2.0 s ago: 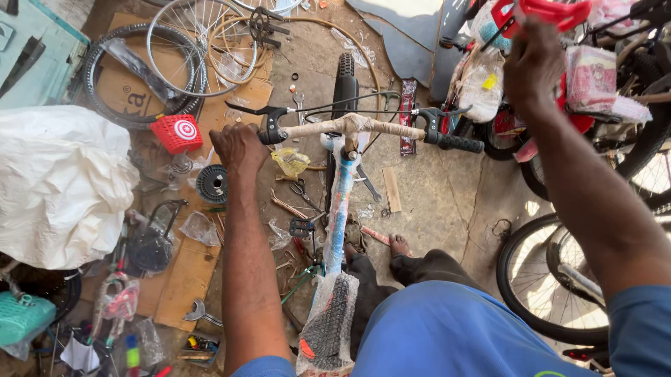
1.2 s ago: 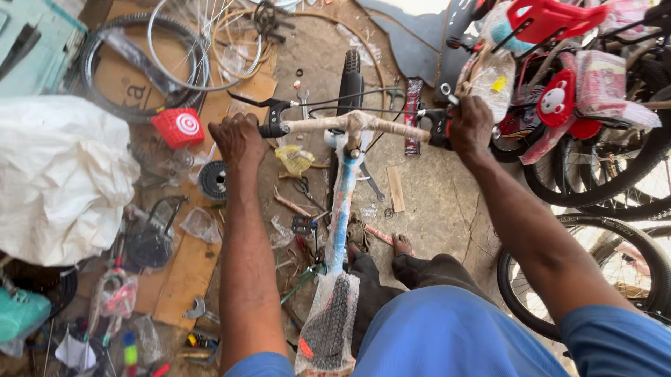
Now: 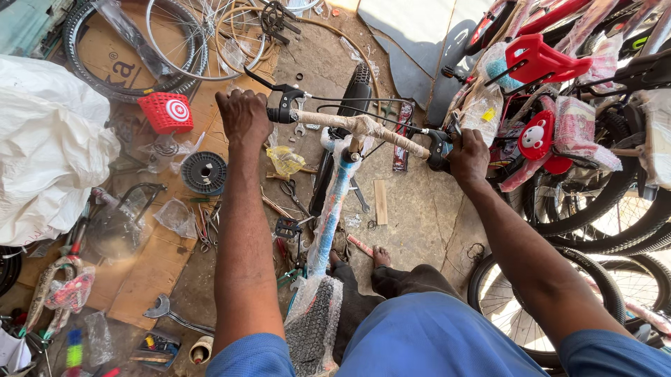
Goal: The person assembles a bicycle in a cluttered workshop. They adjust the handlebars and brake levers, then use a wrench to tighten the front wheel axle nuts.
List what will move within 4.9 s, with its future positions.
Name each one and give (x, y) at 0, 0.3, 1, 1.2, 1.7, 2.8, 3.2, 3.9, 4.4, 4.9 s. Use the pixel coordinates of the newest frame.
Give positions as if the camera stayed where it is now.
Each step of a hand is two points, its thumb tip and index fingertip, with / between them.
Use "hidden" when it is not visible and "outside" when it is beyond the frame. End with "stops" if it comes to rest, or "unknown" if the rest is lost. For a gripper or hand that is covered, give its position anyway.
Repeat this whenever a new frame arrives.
blue bicycle in protective wrapping: (342, 183) (340, 182) (336, 184) (333, 182) (335, 186) (333, 183) (333, 181) (335, 180) (321, 173) (314, 179)
long ring spanner: (461, 134) (459, 130) (459, 136) (459, 137) (465, 121) (463, 128) (421, 149) (399, 166) (347, 166) (365, 171)
left hand: (255, 112)/(257, 109) (252, 113)/(254, 111) (246, 129)/(246, 120) (246, 118)/(246, 109) (248, 128)/(248, 119) (248, 128)/(243, 108) (337, 134)/(314, 118) (340, 140)/(311, 139) (306, 138)/(273, 148) (322, 146)/(291, 130)
right hand: (455, 134)/(459, 135) (453, 130)/(457, 133) (495, 88)/(486, 94) (459, 135)/(454, 123) (457, 116)/(455, 108) (452, 119)/(449, 113) (411, 144)/(407, 131) (395, 157)/(382, 153) (349, 165)/(344, 166) (334, 158)/(339, 164)

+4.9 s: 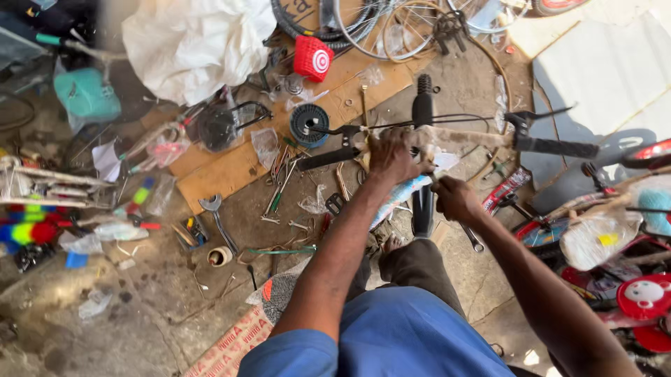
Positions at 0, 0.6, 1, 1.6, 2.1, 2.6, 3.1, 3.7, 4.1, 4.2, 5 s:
blue bicycle in protective wrapping: (405, 190) (404, 187) (404, 185) (407, 186) (410, 185) (425, 168) (421, 175) (418, 188) (414, 196) stops
long ring spanner: (453, 213) (454, 220) (416, 196) (443, 170) (459, 195) (465, 189) (459, 178) (408, 209) (461, 197) (467, 184) (468, 171)
left hand: (431, 167)/(413, 136) (428, 167)/(407, 131) (420, 172)/(397, 128) (417, 175)/(400, 128) (422, 175)/(398, 132) (426, 174)/(393, 143) (427, 169)/(395, 138) (432, 178)/(400, 146) (430, 182)/(397, 143) (426, 181)/(395, 142) (431, 177)/(396, 142)
right hand: (434, 183)/(434, 191) (428, 200)/(427, 207) (402, 198)/(396, 197) (435, 173)/(436, 183) (469, 213)/(469, 215) (473, 205)/(479, 210) (467, 188)/(469, 196) (397, 216)/(393, 216) (462, 211)/(456, 214) (467, 192)/(466, 206) (475, 170)/(480, 181)

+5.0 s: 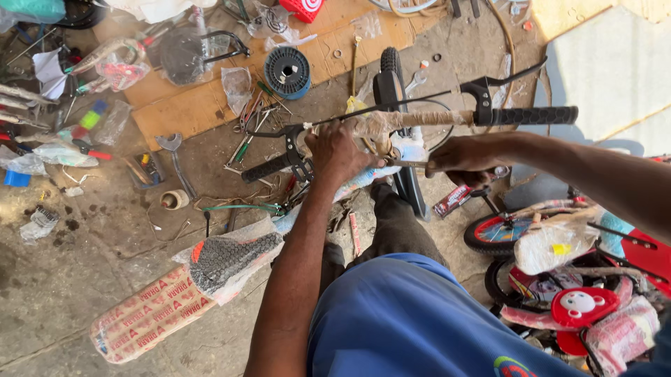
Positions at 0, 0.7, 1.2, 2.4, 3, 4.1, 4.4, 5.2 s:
blue bicycle in protective wrapping: (363, 179) (370, 164) (368, 146) (364, 179) (357, 176) (386, 242) stops
long ring spanner: (425, 164) (427, 170) (416, 197) (406, 190) (402, 188) (359, 172) (262, 242) hidden
left hand: (382, 165)/(354, 117) (386, 162)/(353, 124) (385, 158)/(358, 113) (386, 164)/(359, 115) (391, 162)/(363, 112) (318, 162)/(308, 150) (235, 233)/(245, 232) (234, 242)/(232, 242)
right hand: (431, 165)/(435, 178) (444, 182)/(437, 189) (427, 211)/(419, 217) (401, 190)/(401, 203) (401, 195)/(393, 209) (365, 183)/(365, 190) (259, 232)/(256, 230) (279, 188)/(278, 188)

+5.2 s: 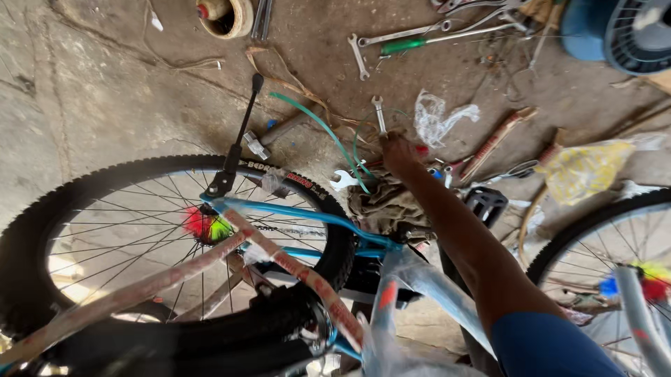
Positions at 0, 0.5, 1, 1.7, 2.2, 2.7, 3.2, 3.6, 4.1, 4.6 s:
blue bicycle in protective wrapping: (430, 285) (430, 285) (430, 285) (430, 285) outside outside outside outside outside outside
short combination wrench: (381, 118) (390, 117) hidden hidden outside outside outside outside outside outside
right hand: (386, 145)/(382, 140) (391, 123)/(396, 114) (408, 225)/(420, 217) outside outside outside outside outside outside outside

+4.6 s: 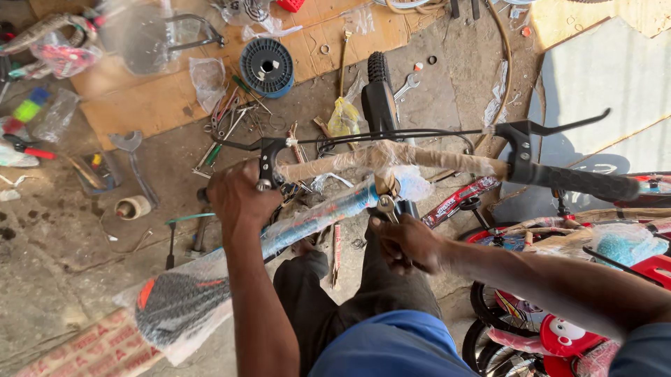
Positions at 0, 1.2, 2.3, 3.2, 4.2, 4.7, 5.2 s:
blue bicycle in protective wrapping: (346, 204) (353, 209) (357, 206) (351, 213) (394, 233) (402, 240) (385, 234)
long ring spanner: (255, 186) (279, 215) (277, 230) (269, 211) (533, 302) (609, 275) (572, 178)
short combination wrench: (392, 218) (416, 221) (416, 229) (416, 227) (549, 323) (620, 295) (594, 200)
left hand: (269, 183)/(262, 176) (289, 214)/(275, 200) (293, 216)/(266, 195) (284, 202)/(267, 187) (529, 179)/(509, 162) (516, 242)/(506, 235) (462, 312)/(438, 303)
right hand: (373, 218)/(392, 248) (420, 230)/(424, 242) (400, 241)/(388, 244) (404, 241)/(395, 240) (533, 316)/(515, 316) (604, 289)/(585, 285) (579, 204)/(556, 202)

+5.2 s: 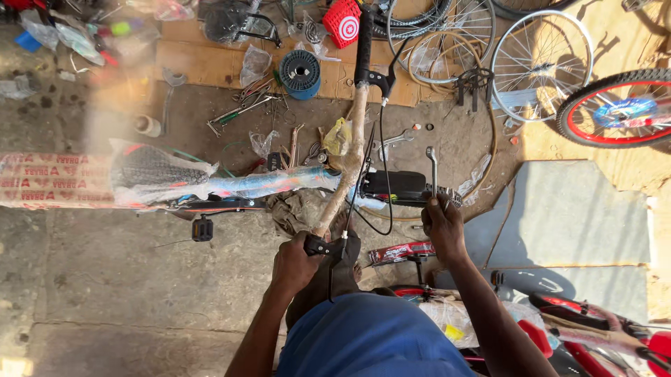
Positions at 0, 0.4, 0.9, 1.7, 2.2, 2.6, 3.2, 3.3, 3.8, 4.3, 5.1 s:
blue bicycle in protective wrapping: (299, 180) (293, 171) (299, 183) (315, 190) (323, 181) (316, 182) (313, 181) (313, 181) (314, 180) (315, 181) (324, 201)
long ring spanner: (434, 180) (438, 117) (336, 69) (344, 74) (328, 71) (322, 79) (318, 80) (317, 80) (312, 81) (307, 83) (310, 115)
short combination wrench: (445, 203) (407, 142) (354, 58) (360, 61) (340, 58) (334, 63) (328, 64) (327, 64) (321, 64) (317, 65) (315, 95)
left hand: (322, 254)/(309, 242) (322, 255)/(303, 234) (303, 254)/(287, 247) (301, 261)/(290, 255) (335, 267)/(322, 259) (336, 265)/(332, 266) (341, 260)/(339, 264) (342, 259)/(341, 264) (348, 258)/(345, 265) (351, 259)/(349, 266) (361, 292)/(365, 295)
right hand: (433, 200)/(422, 199) (426, 128)/(423, 122) (353, 59)/(342, 57) (361, 63)/(356, 59) (344, 59)/(343, 51) (341, 61)/(335, 55) (335, 63)/(329, 57) (333, 64)/(326, 57) (326, 64)/(321, 58) (323, 66)/(319, 59) (319, 91)/(308, 89)

